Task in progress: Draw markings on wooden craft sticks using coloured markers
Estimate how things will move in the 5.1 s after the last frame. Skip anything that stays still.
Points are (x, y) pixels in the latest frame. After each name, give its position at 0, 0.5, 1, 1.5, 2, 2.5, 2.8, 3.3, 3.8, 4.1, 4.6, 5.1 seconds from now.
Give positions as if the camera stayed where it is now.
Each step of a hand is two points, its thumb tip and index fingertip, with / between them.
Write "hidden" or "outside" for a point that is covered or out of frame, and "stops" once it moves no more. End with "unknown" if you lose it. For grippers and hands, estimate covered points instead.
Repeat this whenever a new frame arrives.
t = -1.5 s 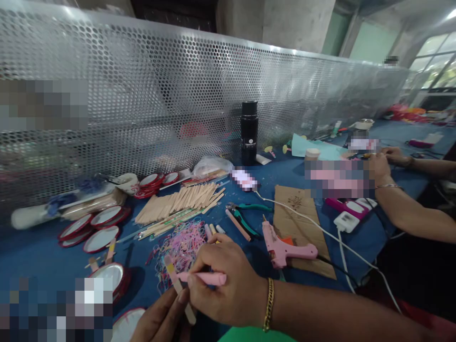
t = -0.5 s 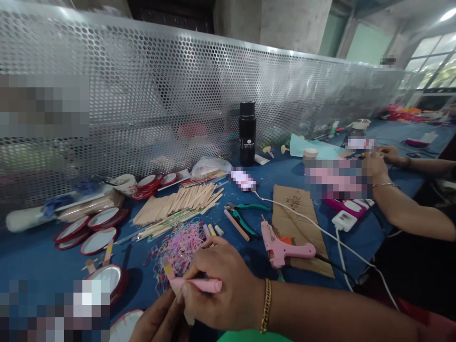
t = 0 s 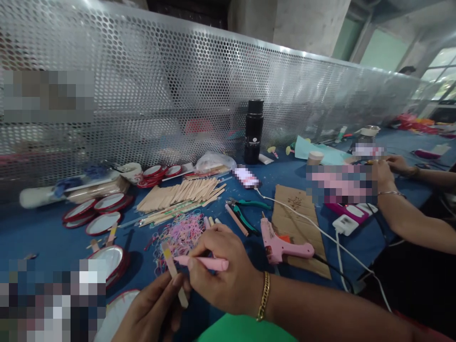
wooden craft stick with yellow marking: (175, 276) (176, 280) (177, 287) (177, 286) (175, 287) (174, 283) (175, 281) (178, 280) (178, 285) (179, 292) (180, 280) (185, 283)
pink marker: (202, 263) (205, 265) (202, 265) (199, 266) (202, 265) (200, 267) (206, 267) (207, 261) (207, 264) (206, 269) (204, 266) (211, 265)
left hand: (190, 275)/(187, 302) (191, 278)/(193, 299) (193, 283)/(195, 296) (193, 284)/(193, 304) (192, 282)/(194, 299) (190, 282)/(194, 296) (185, 277)/(191, 292) (194, 278)/(193, 294) (196, 283)/(195, 304) (194, 293)/(194, 314) (193, 283)/(193, 303) (200, 285)/(201, 297)
right hand: (192, 262)/(195, 270) (195, 265)/(187, 269) (195, 264)/(199, 274) (192, 265)/(197, 274) (194, 264)/(198, 274) (195, 265)/(198, 275) (197, 263)/(195, 273) (197, 262)/(191, 266) (193, 265)/(190, 270) (188, 270)/(184, 275) (187, 267)/(194, 272) (200, 262)/(209, 271)

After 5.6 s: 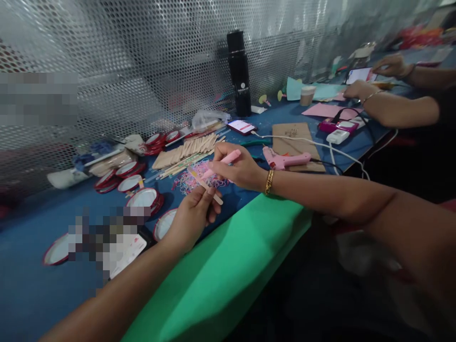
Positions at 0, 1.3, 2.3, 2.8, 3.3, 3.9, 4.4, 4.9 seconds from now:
right hand: (211, 164)/(222, 169) (210, 167)/(220, 172) (208, 170)/(217, 175) stops

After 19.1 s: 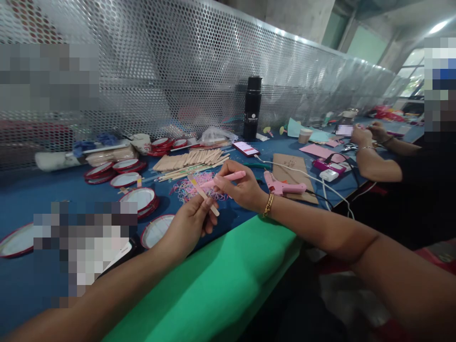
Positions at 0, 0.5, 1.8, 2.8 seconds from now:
pink marker: (225, 179) (227, 176) (240, 178) (238, 183)
right hand: (217, 179)/(222, 184) (217, 176)/(223, 181) (241, 179)/(239, 177) (235, 186)/(234, 182)

